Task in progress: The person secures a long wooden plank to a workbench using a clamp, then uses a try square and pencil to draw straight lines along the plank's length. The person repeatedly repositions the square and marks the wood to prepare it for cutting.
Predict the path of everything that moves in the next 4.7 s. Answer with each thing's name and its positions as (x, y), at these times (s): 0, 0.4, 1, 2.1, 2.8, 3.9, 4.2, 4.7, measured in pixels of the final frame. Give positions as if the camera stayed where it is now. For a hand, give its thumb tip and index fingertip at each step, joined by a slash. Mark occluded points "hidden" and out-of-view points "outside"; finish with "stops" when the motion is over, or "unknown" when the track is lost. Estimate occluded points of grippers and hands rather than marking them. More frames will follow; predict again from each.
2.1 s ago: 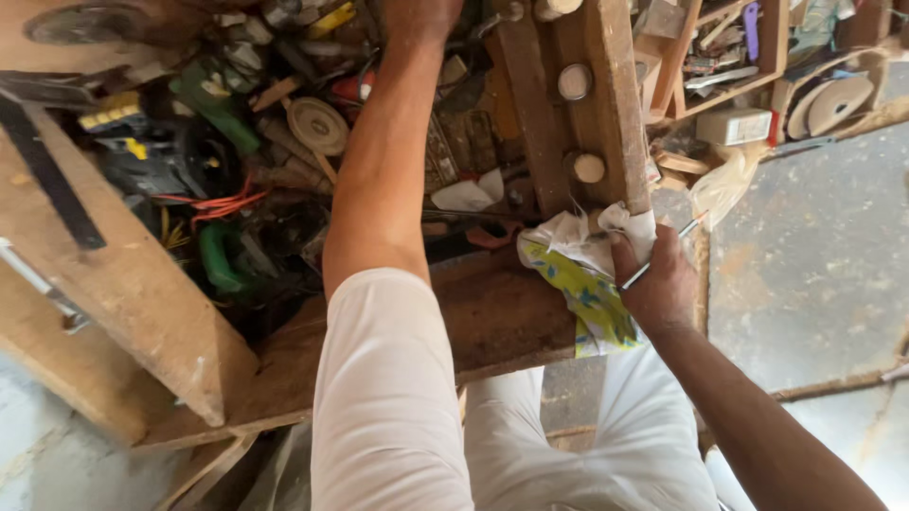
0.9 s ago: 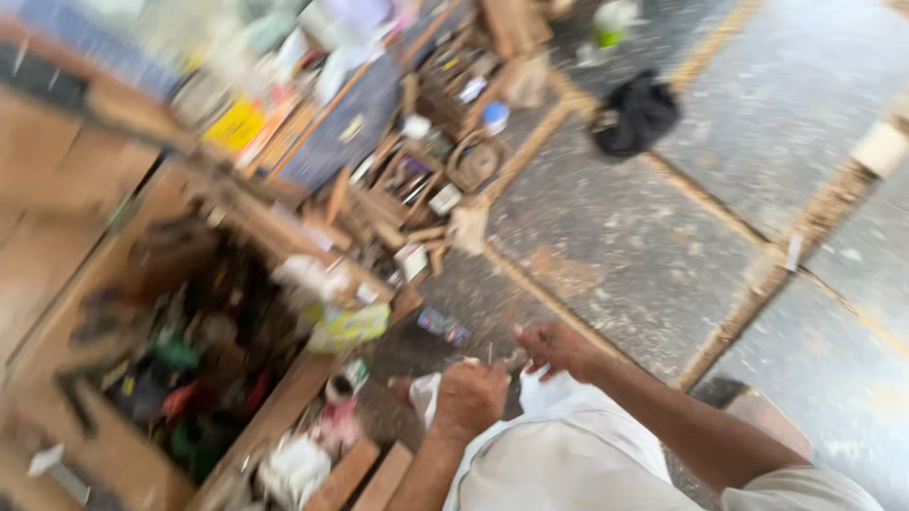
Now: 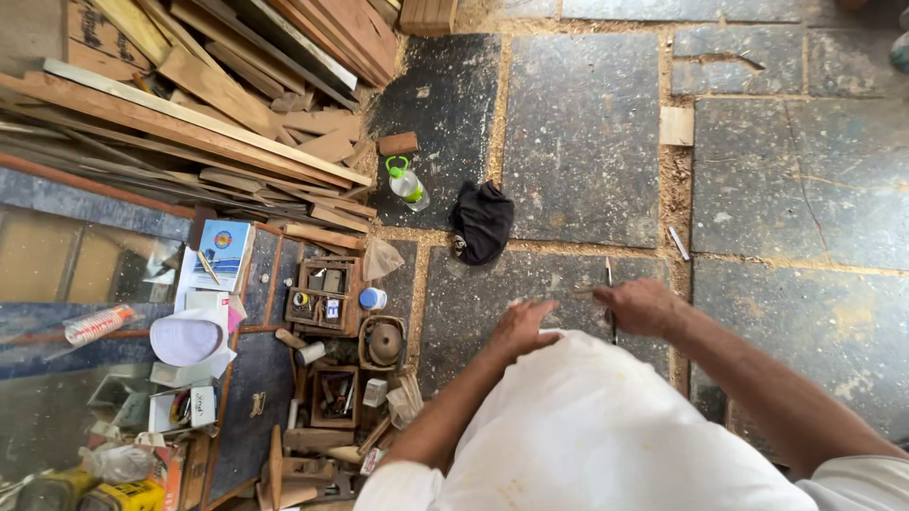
metal C-clamp: (571, 301) (586, 150) outside outside outside outside outside outside
black pencil: (611, 295) (613, 109) outside outside outside outside outside outside
left hand: (564, 342)/(555, 302) (581, 159)/(567, 102) outside outside outside outside outside outside
right hand: (610, 305)/(598, 300) (597, 121)/(590, 117) outside outside outside outside outside outside

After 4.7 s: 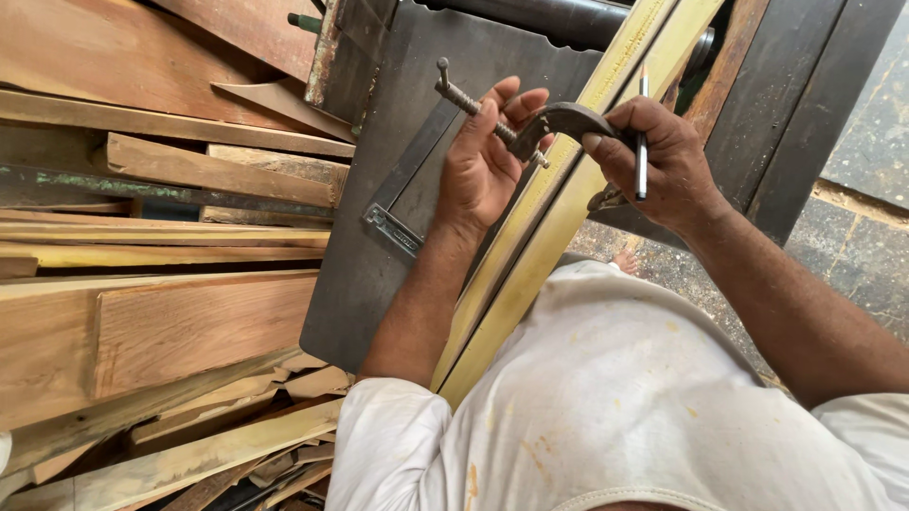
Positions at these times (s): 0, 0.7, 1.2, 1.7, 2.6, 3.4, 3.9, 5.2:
metal C-clamp: (557, 121) (563, 108) (556, 102) (559, 100) (558, 108) (527, 165) (529, 160) hidden
black pencil: (642, 135) (642, 119) (636, 112) (638, 107) (630, 115) (577, 189) (579, 189) hidden
left hand: (491, 113)/(507, 97) (492, 111)/(498, 101) (494, 93)/(498, 87) (499, 97)/(499, 97) (497, 116)/(503, 102) (496, 112)/(490, 91) (461, 31)/(481, 92) unknown
right hand: (592, 142)/(602, 146) (595, 125)/(599, 130) (591, 119)/(594, 124) (591, 116)/(598, 119) (588, 128)/(604, 125) (547, 203)/(550, 181) (546, 200)/(548, 181) unknown

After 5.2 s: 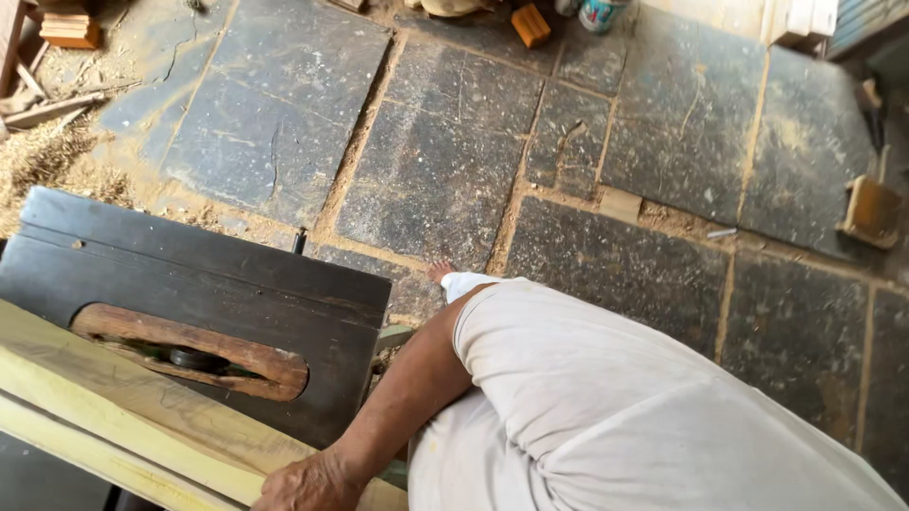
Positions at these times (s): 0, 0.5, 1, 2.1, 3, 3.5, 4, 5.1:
black pencil: hidden hidden (296, 508) (287, 504) (325, 229) (436, 135) (470, 80) (122, 29)

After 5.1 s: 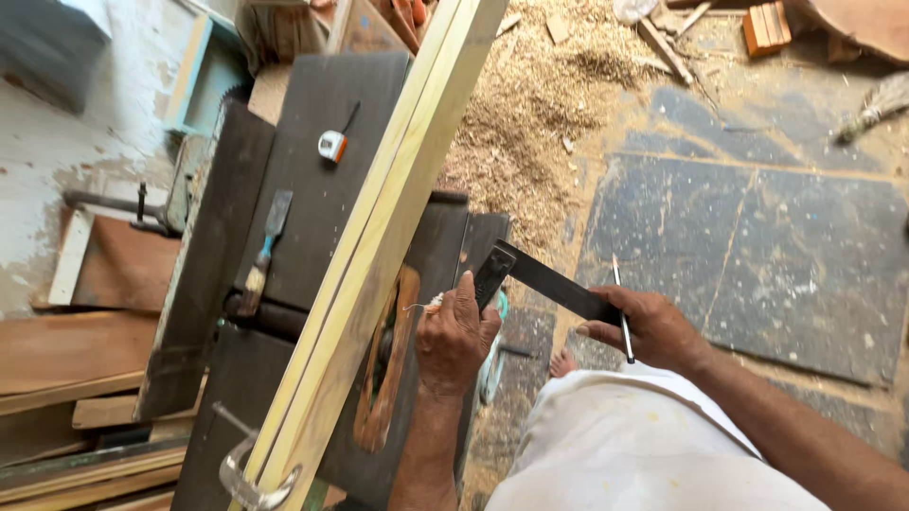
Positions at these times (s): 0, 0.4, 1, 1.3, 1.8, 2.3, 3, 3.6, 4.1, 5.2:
black pencil: (622, 312) (651, 180) (584, 26) outside outside outside (617, 15) outside outside (491, 14)
black metal try square: (528, 273) (619, 62) outside outside outside outside outside outside outside (429, 163)
left hand: (491, 305)/(464, 272) (525, 191)/(498, 198) (444, 24)/(422, 19) outside/(423, 2) outside/(434, 12) outside/(439, 22) outside/(443, 24) outside/(450, 22) outside/(450, 23) (415, 240)/(423, 249)
right hand: (583, 330)/(586, 295) (619, 177)/(605, 173) (553, 39)/(543, 52) outside/(539, 12) outside outside outside/(602, 38) outside outside/(595, 8) unknown

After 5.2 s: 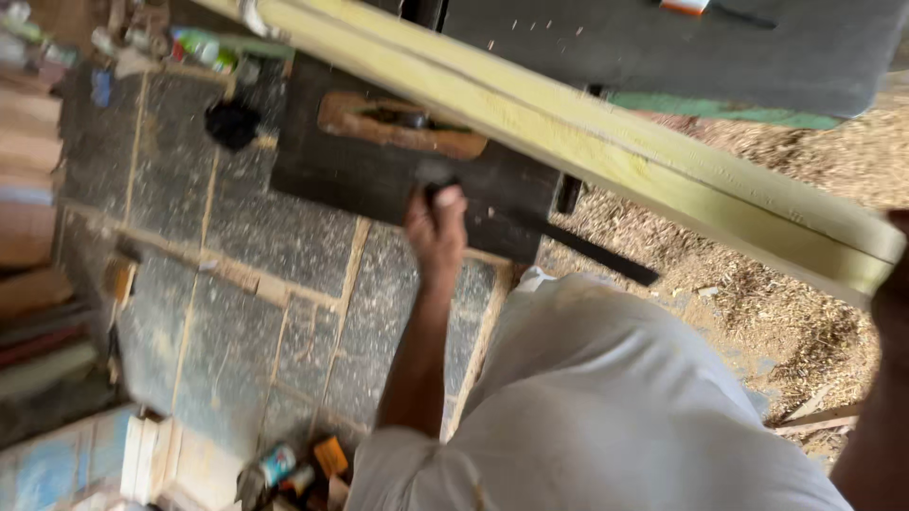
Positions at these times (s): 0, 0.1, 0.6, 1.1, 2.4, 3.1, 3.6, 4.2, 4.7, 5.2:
metal C-clamp: (253, 14) (253, 14) (253, 14) hidden hidden outside outside outside stops
black pencil: (868, 274) (864, 254) (678, 134) hidden hidden outside outside (398, 94) (469, 258) (471, 317)
black metal try square: (525, 223) (463, 226) (430, 184) (439, 173) (400, 180) (400, 180) (400, 180) (400, 180) (400, 180) (427, 178)
left hand: (453, 192)/(457, 194) (396, 198)/(410, 205) (391, 178)/(381, 197) (420, 177)/(399, 186) (231, 111)/(220, 82) (251, 6)/(253, 4) (255, 9)/(259, 7) outside (389, 198)/(372, 174) (389, 195)/(382, 170)

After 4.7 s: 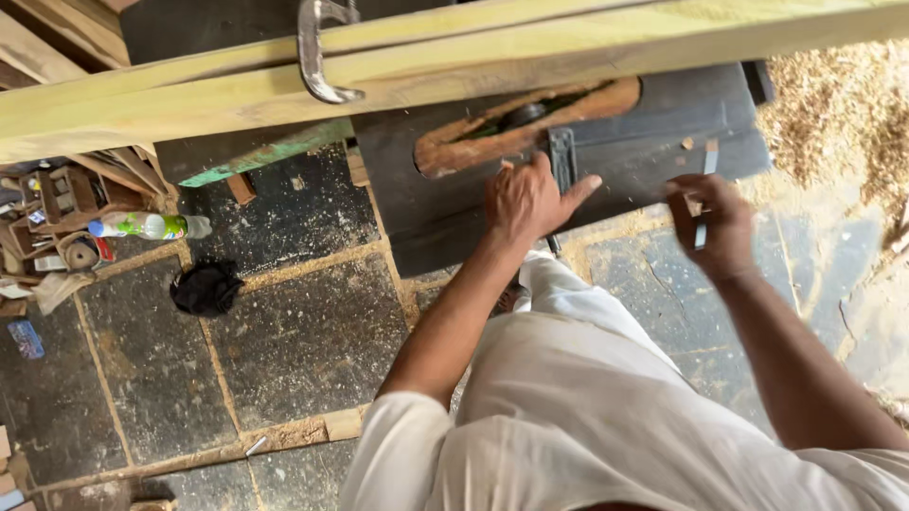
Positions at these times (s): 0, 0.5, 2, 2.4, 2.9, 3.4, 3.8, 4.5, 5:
black pencil: (706, 196) (783, 246) outside outside outside outside outside outside outside
black metal try square: (582, 153) (601, 143) outside outside outside outside outside stops
left hand: (588, 181)/(536, 173) (569, 184)/(536, 167) outside outside outside outside outside outside outside
right hand: (680, 196)/(677, 191) (743, 247)/(755, 230) outside outside outside outside outside outside outside

